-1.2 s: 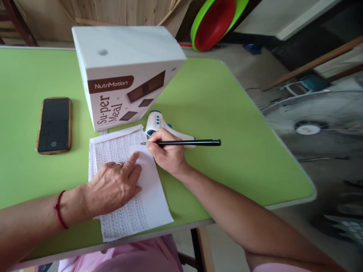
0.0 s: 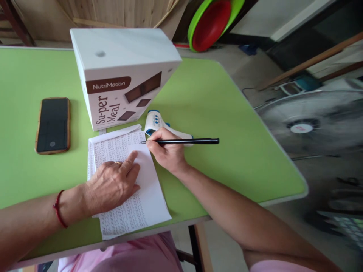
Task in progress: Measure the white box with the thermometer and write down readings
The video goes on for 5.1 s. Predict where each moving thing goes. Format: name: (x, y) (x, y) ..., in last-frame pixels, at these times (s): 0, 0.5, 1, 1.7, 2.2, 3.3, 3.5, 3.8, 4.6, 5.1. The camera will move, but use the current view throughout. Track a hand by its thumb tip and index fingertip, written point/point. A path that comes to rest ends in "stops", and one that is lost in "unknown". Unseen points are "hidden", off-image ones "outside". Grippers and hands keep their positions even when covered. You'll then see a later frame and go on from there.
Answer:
white NutriMotion box: (123, 77) (123, 77) (123, 77) (123, 77) (119, 79) (128, 88) stops
white and blue infrared thermometer: (163, 127) (163, 127) (163, 127) (163, 127) (163, 127) (208, 110) (157, 138) (150, 139) stops
black pen: (180, 141) (179, 141) (179, 142) (169, 172) (124, 196) (116, 182) stops
left hand: (135, 181)/(133, 170) (136, 181)/(133, 171) (135, 181)/(134, 170) (135, 177)/(136, 170) (111, 128)/(88, 93) (112, 120)/(102, 106) (110, 119)/(104, 108) (116, 126)/(104, 108) stops
right hand: (149, 140)/(153, 145) (149, 140)/(152, 146) (148, 140)/(151, 146) (153, 144)/(150, 143) (137, 169)/(130, 168) (188, 127)/(177, 118) (153, 149)/(151, 151) (146, 148)/(145, 151) (146, 148)/(136, 142) (146, 148)/(141, 150)

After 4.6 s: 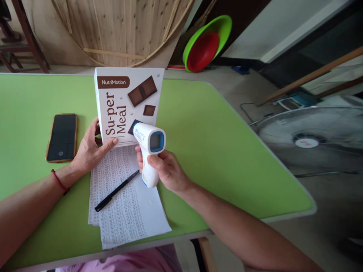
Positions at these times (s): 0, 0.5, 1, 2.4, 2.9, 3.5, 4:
right hand: (145, 158)/(137, 153) (145, 158)/(141, 160) (145, 159)/(143, 162) (145, 159)/(140, 157) (144, 159)/(138, 155) (145, 159)/(141, 159) (145, 160)/(143, 162)

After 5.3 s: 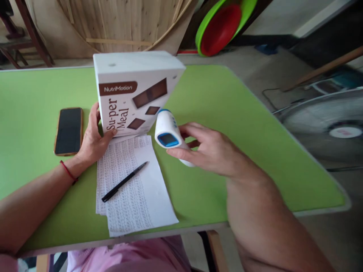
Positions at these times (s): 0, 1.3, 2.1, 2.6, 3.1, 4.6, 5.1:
white and blue infrared thermometer: (172, 136) (184, 133) stops
black pen: (125, 181) (137, 156) (189, 138) (186, 144) (183, 145) (186, 143) (185, 143)
left hand: (114, 132)/(103, 104) (166, 266)/(164, 265) (139, 181)/(138, 166) stops
right hand: (163, 149)/(168, 142) (154, 151)/(152, 154) (156, 141)/(161, 145) (155, 143)/(159, 147) (153, 143)/(158, 149) (157, 143)/(161, 148) (157, 144)/(161, 148)

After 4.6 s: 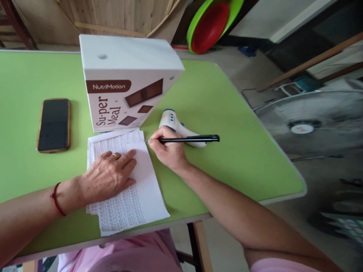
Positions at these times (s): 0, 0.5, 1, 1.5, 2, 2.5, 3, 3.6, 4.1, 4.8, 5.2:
white NutriMotion box: (126, 81) (126, 81) (126, 81) (126, 81) (126, 81) (126, 81) (126, 81) (126, 81) (125, 84) (119, 85) (135, 95)
white and blue infrared thermometer: (179, 128) (179, 128) (179, 128) (179, 128) (179, 128) (179, 128) (179, 128) (179, 128) (179, 128) (178, 124) (208, 135)
black pen: (182, 139) (182, 139) (182, 138) (183, 139) (182, 139) (182, 139) (187, 138) (150, 166) (120, 184) (118, 179) (118, 179)
left hand: (131, 178)/(131, 165) (131, 178)/(131, 165) (131, 178)/(130, 165) (131, 177)/(130, 165) (130, 178)/(130, 165) (131, 178)/(131, 165) (131, 179)/(131, 165) (128, 165)/(135, 158) (115, 130)/(97, 102) (107, 118)/(94, 101) (112, 126)/(100, 111)
right hand: (151, 139)/(156, 144) (151, 139)/(156, 144) (153, 139)/(156, 144) (154, 139)/(158, 144) (151, 139)/(155, 144) (152, 138)/(156, 144) (154, 136)/(158, 141) (151, 143)/(147, 143) (137, 166)/(131, 169) (166, 132)/(175, 127) (182, 145)/(174, 132)

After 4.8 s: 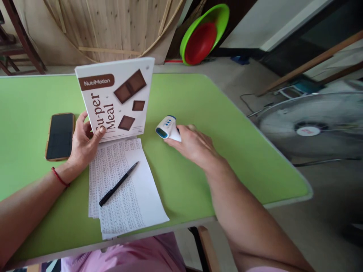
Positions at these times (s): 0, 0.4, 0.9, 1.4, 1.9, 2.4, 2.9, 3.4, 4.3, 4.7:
white NutriMotion box: (117, 101) (131, 109) (132, 109) (133, 109) (134, 110) (134, 111) (121, 102) (123, 99) (128, 98) (128, 98)
white and blue infrared thermometer: (174, 131) (189, 140) (150, 154) (149, 156) (149, 158) (149, 158) (157, 155) (163, 144) (172, 133) (172, 133)
black pen: (119, 184) (119, 184) (119, 184) (119, 184) (119, 184) (119, 184) (119, 184) (119, 184) (119, 185) (174, 135)
left hand: (108, 129)/(96, 114) (112, 135)/(102, 122) (116, 138)/(110, 125) (117, 139)/(110, 124) (118, 141)/(109, 124) (119, 140)/(111, 124) (110, 133)/(94, 111) (105, 134)/(88, 117) (148, 241)/(136, 245) (151, 220)/(139, 214)
right hand: (165, 139)/(173, 135) (173, 150)/(166, 139) (141, 164)/(136, 157) (138, 164)/(136, 162) (137, 166)/(144, 167) (138, 167)/(146, 166) (144, 165)/(152, 164) (151, 153)/(157, 152) (130, 171)/(126, 168) (145, 150)/(147, 150)

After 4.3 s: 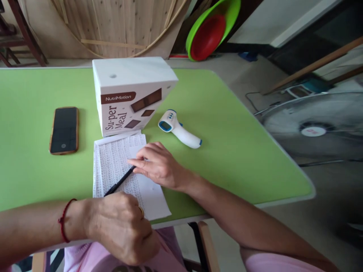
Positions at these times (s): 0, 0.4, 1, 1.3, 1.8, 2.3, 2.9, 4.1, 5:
black pen: (123, 179) (181, 131) (168, 148) (168, 149) (166, 150) (167, 149) (168, 150) (171, 149) (172, 148)
left hand: (152, 233)/(139, 237) (154, 214)/(143, 207) (141, 203)/(132, 165) (141, 202)/(133, 166) (142, 202)/(133, 166) stops
right hand: (134, 166)/(130, 163) (150, 146)/(151, 145) (142, 147)/(145, 151) (141, 148)/(143, 151) (140, 148)/(143, 152) (141, 148)/(144, 152) (142, 147)/(145, 151) (145, 146)/(149, 151) (145, 145)/(148, 149)

